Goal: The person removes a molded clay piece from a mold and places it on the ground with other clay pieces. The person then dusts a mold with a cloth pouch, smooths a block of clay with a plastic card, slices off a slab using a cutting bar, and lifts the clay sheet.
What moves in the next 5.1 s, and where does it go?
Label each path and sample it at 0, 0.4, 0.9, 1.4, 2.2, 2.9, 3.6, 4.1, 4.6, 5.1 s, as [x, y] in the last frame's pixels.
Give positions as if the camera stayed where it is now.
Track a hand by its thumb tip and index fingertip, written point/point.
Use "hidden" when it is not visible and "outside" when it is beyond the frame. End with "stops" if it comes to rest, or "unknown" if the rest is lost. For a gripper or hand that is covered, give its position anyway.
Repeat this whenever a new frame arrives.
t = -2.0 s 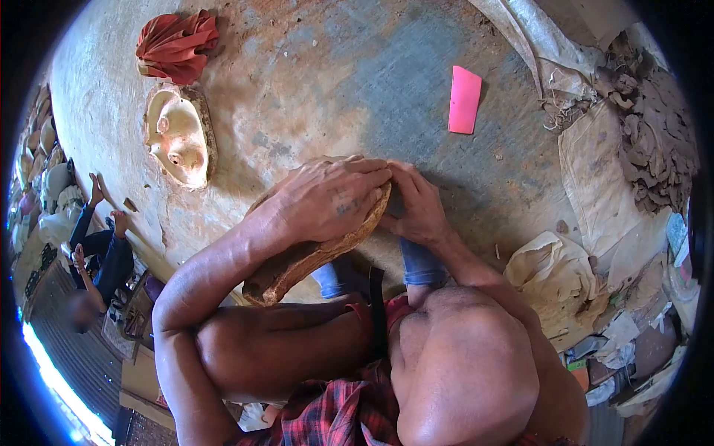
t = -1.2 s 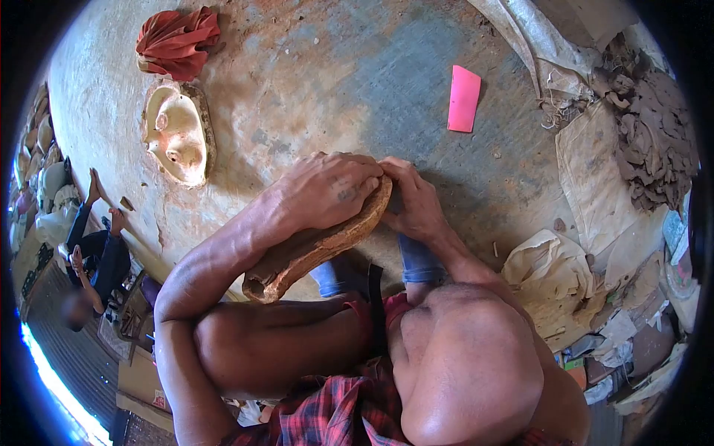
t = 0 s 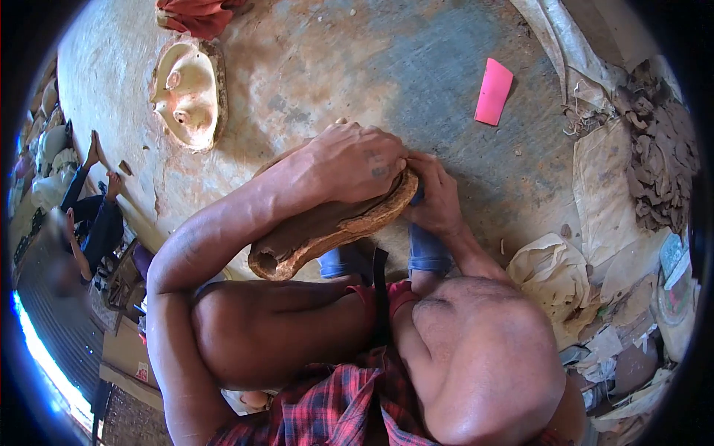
molded clay piece with two holes and a spout: [312, 221] [314, 215] [319, 207] [323, 203] [323, 199] [317, 178] stops
cream plaster mold half: [344, 230] [343, 224] [347, 216] [348, 216] [347, 210] [353, 206] [353, 212] [335, 225] [243, 251] [258, 237]
left hand: [396, 163]/[392, 157] [401, 166]/[395, 161] [399, 164]/[394, 158] [407, 168]/[400, 159] [402, 170]/[397, 162] [316, 130]/[331, 88] [236, 211]/[240, 174] [226, 230]/[251, 190] [184, 251]/[192, 217] [195, 261]/[206, 241]
right hand: [391, 199]/[406, 159] [391, 191]/[409, 147] [391, 192]/[410, 149] [392, 198]/[410, 161] [390, 200]/[410, 163] [391, 201]/[406, 158] [392, 200]/[406, 161] [381, 238]/[385, 222] [284, 286]/[285, 287] [324, 283]/[332, 274]

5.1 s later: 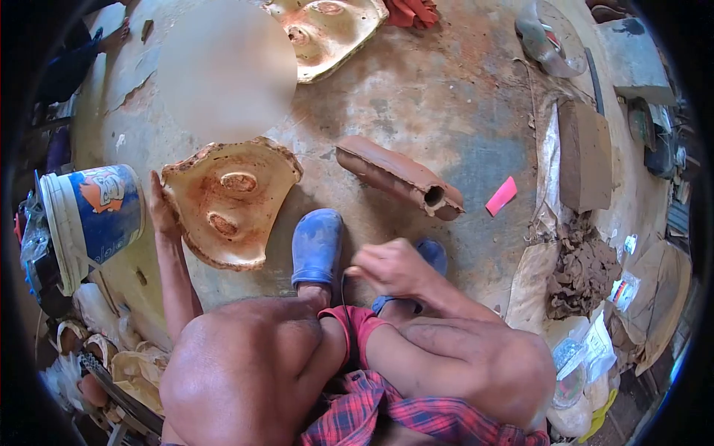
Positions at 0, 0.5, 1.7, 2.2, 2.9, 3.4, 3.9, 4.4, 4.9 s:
molded clay piece with two holes and a spout: [398, 176] [398, 176] [417, 181] [414, 182] [406, 181] [378, 201] [377, 209] [572, 405] hidden
cream plaster mold half: [232, 203] [229, 192] [231, 181] [231, 181] [231, 181] [231, 181] [231, 181] [231, 181] hidden
left hand: [150, 174]/[177, 165] [188, 147]/[192, 152] [400, 211]/[440, 142] [366, 189]/[404, 147] [346, 89]/[352, 98] [373, 131]/[370, 156] [359, 149]/[363, 170] unknown
right hand: [351, 274]/[365, 267] [551, 268]/[554, 265] [417, 221]/[446, 174] [438, 225]/[464, 183] [498, 201]/[488, 179] [462, 171]/[440, 188] [445, 181]/[426, 195] [672, 249]/[635, 255] unknown

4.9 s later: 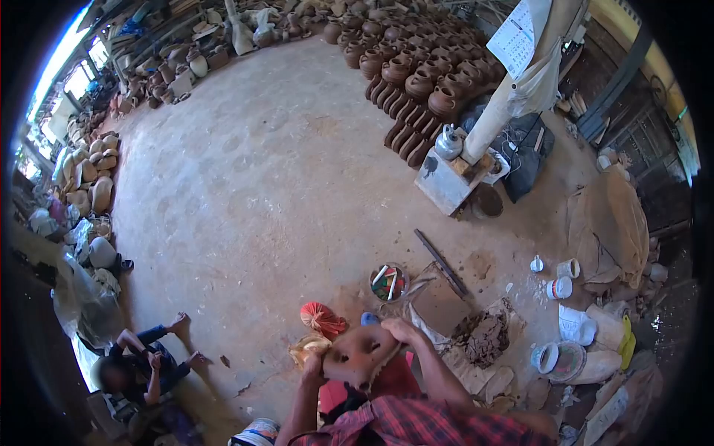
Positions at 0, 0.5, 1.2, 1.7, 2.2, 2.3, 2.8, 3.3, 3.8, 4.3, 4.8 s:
molded clay piece with two holes and a spout: [359, 355] [340, 210] [344, 96] [371, 94] [372, 122] [373, 124] [376, 128] [377, 127] [382, 127] stops
left hand: [326, 344]/[337, 345] [311, 199]/[323, 205] [335, 83]/[337, 91] [382, 86]/[379, 91] [385, 121]/[382, 123] [387, 124]/[383, 126] [389, 128]/[386, 130] [391, 123]/[388, 127] [397, 122]/[394, 127] stops
right hand: [381, 324]/[379, 330] [365, 181]/[363, 193] [370, 90]/[364, 96] [384, 104]/[381, 107] [375, 132]/[373, 133] [373, 136]/[372, 136] [375, 138]/[375, 138] [374, 140]/[373, 140] [377, 138]/[378, 139] stops

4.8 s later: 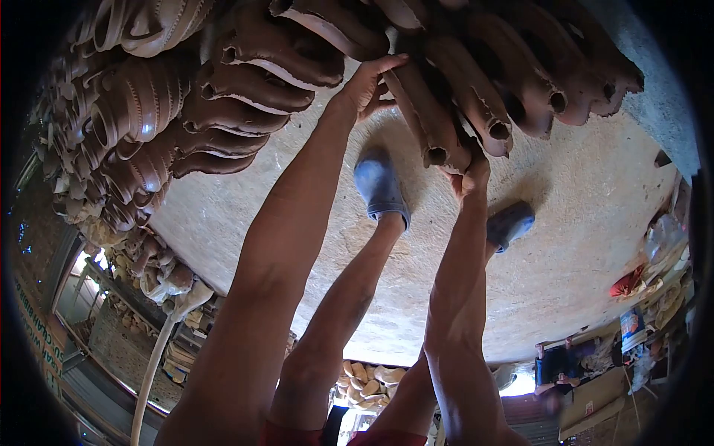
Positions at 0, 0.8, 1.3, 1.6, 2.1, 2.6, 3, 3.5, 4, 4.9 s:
left hand: [401, 54]/[407, 62] [372, 100]/[384, 97] [402, 135]/[431, 118] [393, 145]/[421, 126] [418, 176]/[418, 135] [355, 292]/[338, 260] [344, 413]/[333, 385] outside [577, 443]/[581, 426] unknown
right hand: [471, 141]/[457, 130] [489, 174]/[487, 162] [454, 178]/[468, 150] [453, 187]/[465, 138] [445, 189]/[444, 137] [524, 294]/[523, 292] [551, 409]/[556, 403] [505, 436]/[500, 434] [548, 418]/[543, 417] [633, 376]/[630, 375]

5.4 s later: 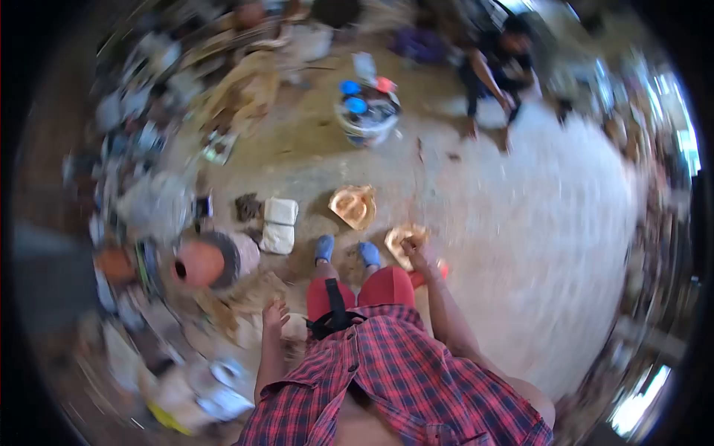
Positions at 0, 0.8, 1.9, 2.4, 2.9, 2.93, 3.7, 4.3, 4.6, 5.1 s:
cream plaster mold half: [404, 244] [404, 244] [403, 251] [387, 266] [390, 269] [390, 269] [386, 265] [384, 263] [383, 261] [388, 269]
red cloth pouch: [437, 271] [437, 271] [427, 272] [387, 286] [376, 260] [377, 261] [381, 280] [394, 268] [396, 263] [384, 254]
left hand: [276, 297]/[278, 297] [355, 233]/[354, 228] [399, 230]/[405, 223] [389, 247]/[394, 245] [389, 246]/[395, 247] [389, 246]/[395, 247] [387, 251]/[394, 248] [387, 250]/[394, 247] [393, 243]/[396, 244] [389, 240]/[395, 239]
right hand: [402, 243]/[406, 241] [333, 329]/[332, 330] [430, 275]/[434, 276] [388, 291]/[393, 293] [372, 264]/[379, 265] [371, 265]/[378, 266] [385, 285]/[389, 288] [401, 270]/[406, 271] [399, 265]/[404, 265] [381, 257]/[387, 257]

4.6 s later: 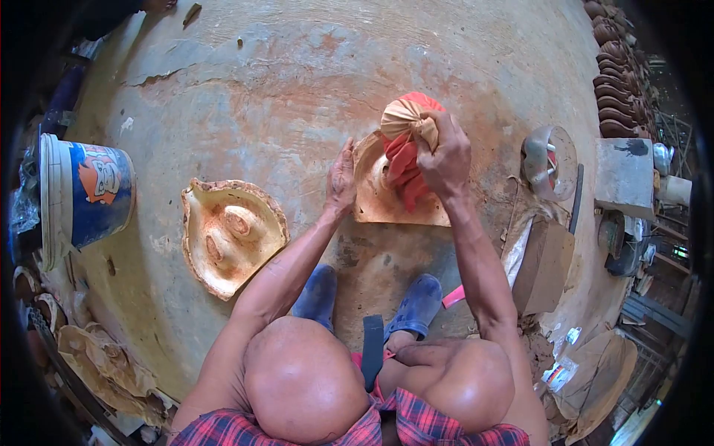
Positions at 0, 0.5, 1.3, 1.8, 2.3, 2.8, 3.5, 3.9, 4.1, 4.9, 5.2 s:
cream plaster mold half: [233, 236] [233, 236] [233, 236] [233, 236] [246, 227] [321, 179] [307, 184] [317, 193] [318, 184] [325, 176] [327, 173]
cream plaster mold half: [390, 178] [417, 169] [415, 167] [447, 115] stops
red cloth pouch: [411, 139] [359, 184] [449, 269] [413, 274] [354, 266] [315, 234] [220, 212] [139, 223] [125, 242] [249, 257] [292, 247]
left hand: [344, 141]/[349, 137] [333, 151]/[336, 137] [377, 197]/[374, 190] [313, 160]/[311, 143] [210, 256]/[199, 251] [282, 201]/[269, 191] [271, 194]/[267, 192] [257, 196]/[268, 186] [252, 199]/[265, 184] [246, 203]/[266, 187] [255, 196]/[267, 187]
right hand: [418, 130]/[422, 113] [384, 186]/[385, 164] [451, 276]/[465, 263] [420, 291]/[430, 276] [395, 278]/[400, 260] [379, 213]/[387, 196] [329, 155]/[321, 130] [288, 163]/[286, 142] [288, 192]/[276, 168] [348, 256]/[334, 231] [379, 226]/[374, 205]

